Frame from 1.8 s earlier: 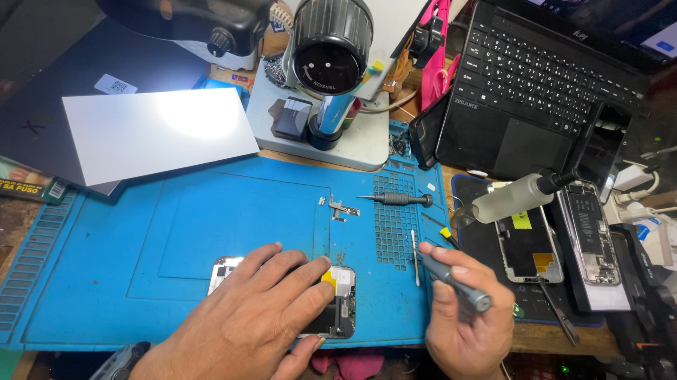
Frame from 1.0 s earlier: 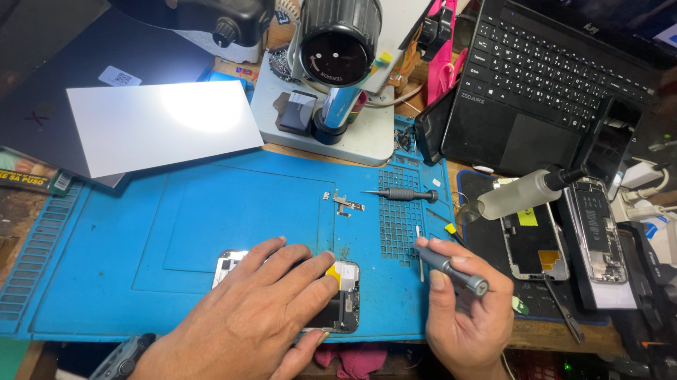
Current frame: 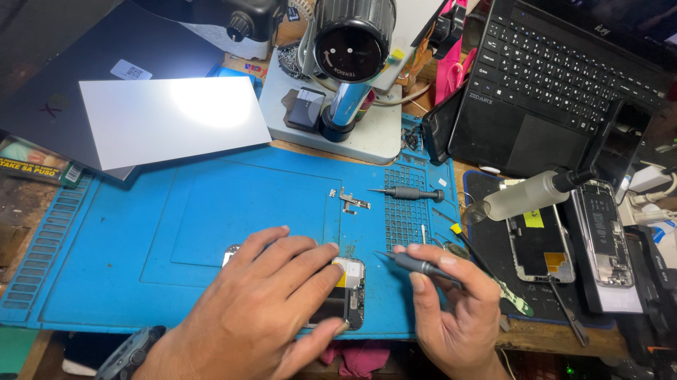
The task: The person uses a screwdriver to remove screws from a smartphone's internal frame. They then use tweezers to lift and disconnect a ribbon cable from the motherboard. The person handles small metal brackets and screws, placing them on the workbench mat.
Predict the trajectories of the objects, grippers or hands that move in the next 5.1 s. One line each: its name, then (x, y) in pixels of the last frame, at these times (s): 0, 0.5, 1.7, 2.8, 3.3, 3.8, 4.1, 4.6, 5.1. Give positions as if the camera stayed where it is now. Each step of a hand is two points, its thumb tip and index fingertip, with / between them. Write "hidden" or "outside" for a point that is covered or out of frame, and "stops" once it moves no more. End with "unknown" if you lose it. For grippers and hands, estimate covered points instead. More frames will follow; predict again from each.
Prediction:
gray precision screwdriver: (422, 268) (411, 290) (423, 308) (414, 329) (413, 323) (408, 320) stops
left hand: (334, 331)/(335, 269) (338, 306)/(333, 287) (341, 315)/(331, 304) (338, 317)/(330, 311) (337, 319)/(330, 311) (336, 318)/(329, 307) (334, 318)/(329, 307) (333, 320)/(331, 306) (334, 315)/(325, 307)
right hand: (414, 280)/(446, 255) (412, 296)/(448, 267) (429, 315)/(474, 286) (425, 335)/(473, 317) (425, 325)/(472, 308) (417, 325)/(464, 306) (414, 325)/(458, 308) (416, 322)/(461, 305) (416, 322)/(463, 304)

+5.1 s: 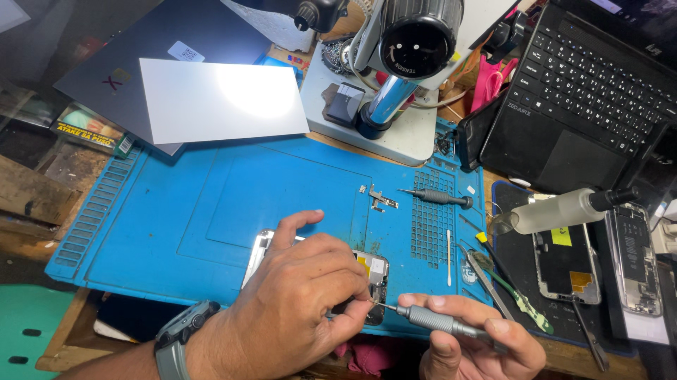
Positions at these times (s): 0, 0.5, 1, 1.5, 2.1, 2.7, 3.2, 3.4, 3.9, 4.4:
gray precision screwdriver: (436, 321) (434, 320) (435, 319) (456, 304) (442, 298) (442, 299) (438, 298) stops
left hand: (367, 309)/(359, 300) (366, 312)/(361, 300) (367, 310)/(362, 299) (366, 347)/(376, 301) (369, 345)/(378, 299) stops
right hand: (446, 327)/(497, 315) (443, 330)/(495, 316) (444, 331)/(496, 317) (454, 312)/(519, 289) (434, 309)/(489, 281) (434, 308)/(488, 277) (428, 308)/(476, 280) (428, 311)/(471, 280) (427, 300)/(457, 270) (435, 304)/(460, 271)

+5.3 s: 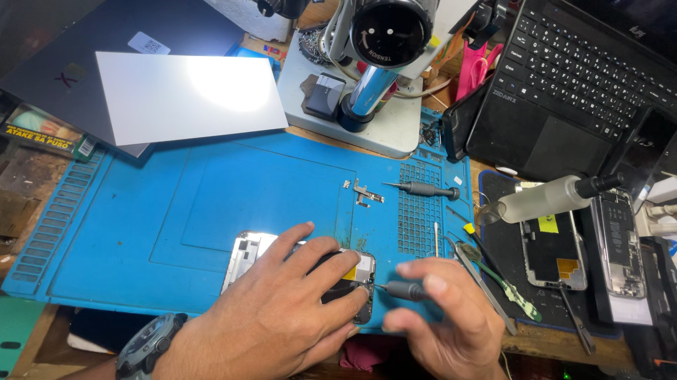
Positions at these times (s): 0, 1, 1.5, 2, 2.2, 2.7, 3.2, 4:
gray precision screwdriver: (415, 291) (445, 282) (466, 255) (424, 240) (425, 240) (444, 254) (417, 299) (414, 306)
left hand: (352, 338)/(360, 294) (343, 325)/(357, 259) (344, 332)/(349, 268) (350, 327)/(353, 260) (347, 330)/(352, 263) (347, 307)/(342, 258) (348, 300)/(344, 265) (350, 296)/(350, 279)
right hand: (384, 324)/(430, 284) (430, 289)/(492, 264) (452, 261)/(510, 240) (408, 251)/(448, 228) (412, 250)/(454, 230) (431, 262)/(481, 243) (421, 305)/(470, 301) (418, 312)/(467, 309)

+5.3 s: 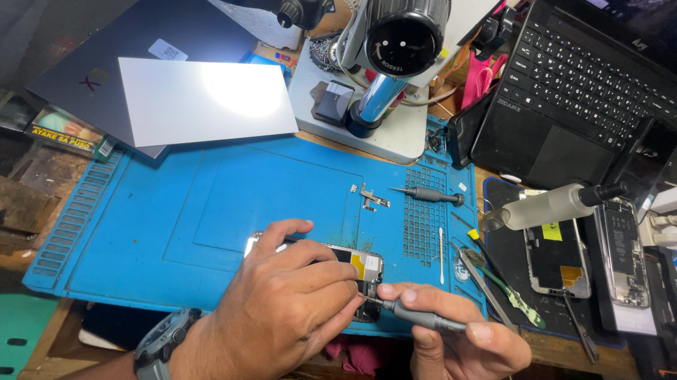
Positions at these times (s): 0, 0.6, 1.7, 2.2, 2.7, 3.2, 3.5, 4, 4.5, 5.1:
gray precision screwdriver: (420, 318) (419, 317) (435, 291) (427, 291) (426, 292) (426, 292) (425, 292) (423, 294) (422, 288) (417, 287)
left hand: (358, 305)/(348, 298) (359, 307)/(351, 297) (362, 344)/(361, 272) (355, 352)/(370, 303) stops
right hand: (424, 324)/(475, 317) (422, 326)/(475, 316) (433, 301)/(472, 273) (422, 303)/(462, 274) (421, 301)/(452, 273) (420, 304)/(457, 275) (419, 303)/(455, 274) (405, 306)/(449, 285) (405, 300)/(454, 262) (389, 302)/(431, 265)

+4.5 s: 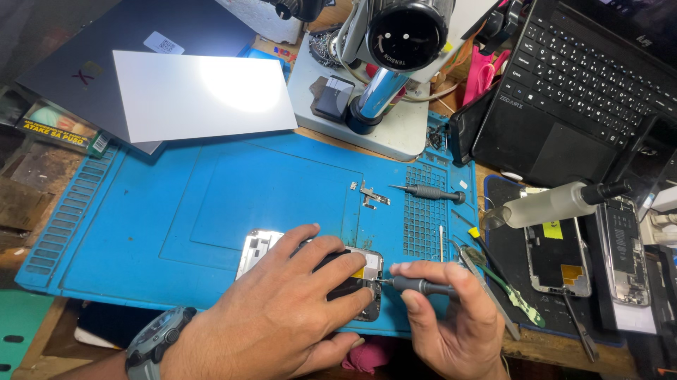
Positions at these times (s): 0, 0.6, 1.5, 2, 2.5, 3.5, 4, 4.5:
gray precision screwdriver: (420, 285) (415, 284) (415, 275) (413, 279) (431, 263) (432, 279) (423, 289) (428, 291)
left hand: (353, 350)/(367, 298) (352, 350)/(367, 298) (355, 339)/(365, 299) (351, 341)/(364, 299) (344, 345)/(366, 292) (352, 302)/(352, 260) (354, 291)/(348, 281) (356, 297)/(349, 285)
right hand: (403, 297)/(453, 259) (386, 299)/(429, 262) (403, 300)/(441, 247) (397, 310)/(435, 249) (414, 274)/(458, 240) (423, 290)/(475, 270) (416, 299)/(462, 273) (423, 301)/(473, 275)

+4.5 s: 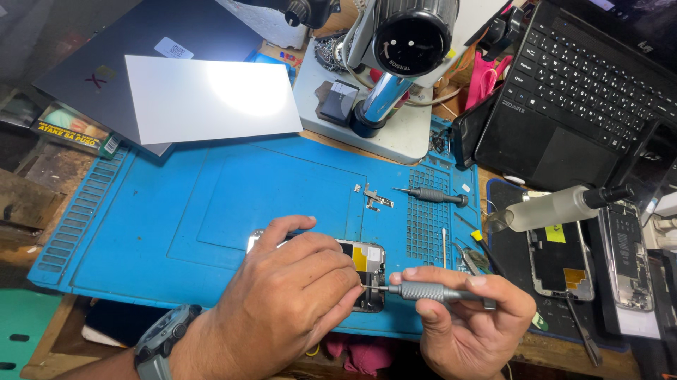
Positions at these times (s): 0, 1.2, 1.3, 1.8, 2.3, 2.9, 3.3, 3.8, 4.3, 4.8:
gray precision screwdriver: (432, 291) (435, 293) (436, 294) (436, 298) (439, 302) (441, 306) (438, 303) (448, 303) (447, 314) (445, 311)
left hand: (361, 296)/(354, 283) (361, 300)/(354, 290) (361, 300)/(354, 292) (364, 305)/(355, 295) (367, 307)/(357, 297) (366, 307)/(358, 297) (366, 309)/(358, 298) (352, 341)/(362, 267) (348, 325)/(366, 288) (344, 323)/(360, 309)
right hand: (427, 301)/(477, 275) (430, 302)/(483, 279) (431, 303)/(484, 279) (430, 306)/(485, 283) (437, 309)/(494, 287) (442, 314)/(495, 295) (439, 313)/(493, 293) (446, 311)/(513, 281) (448, 324)/(503, 302) (443, 320)/(505, 294)

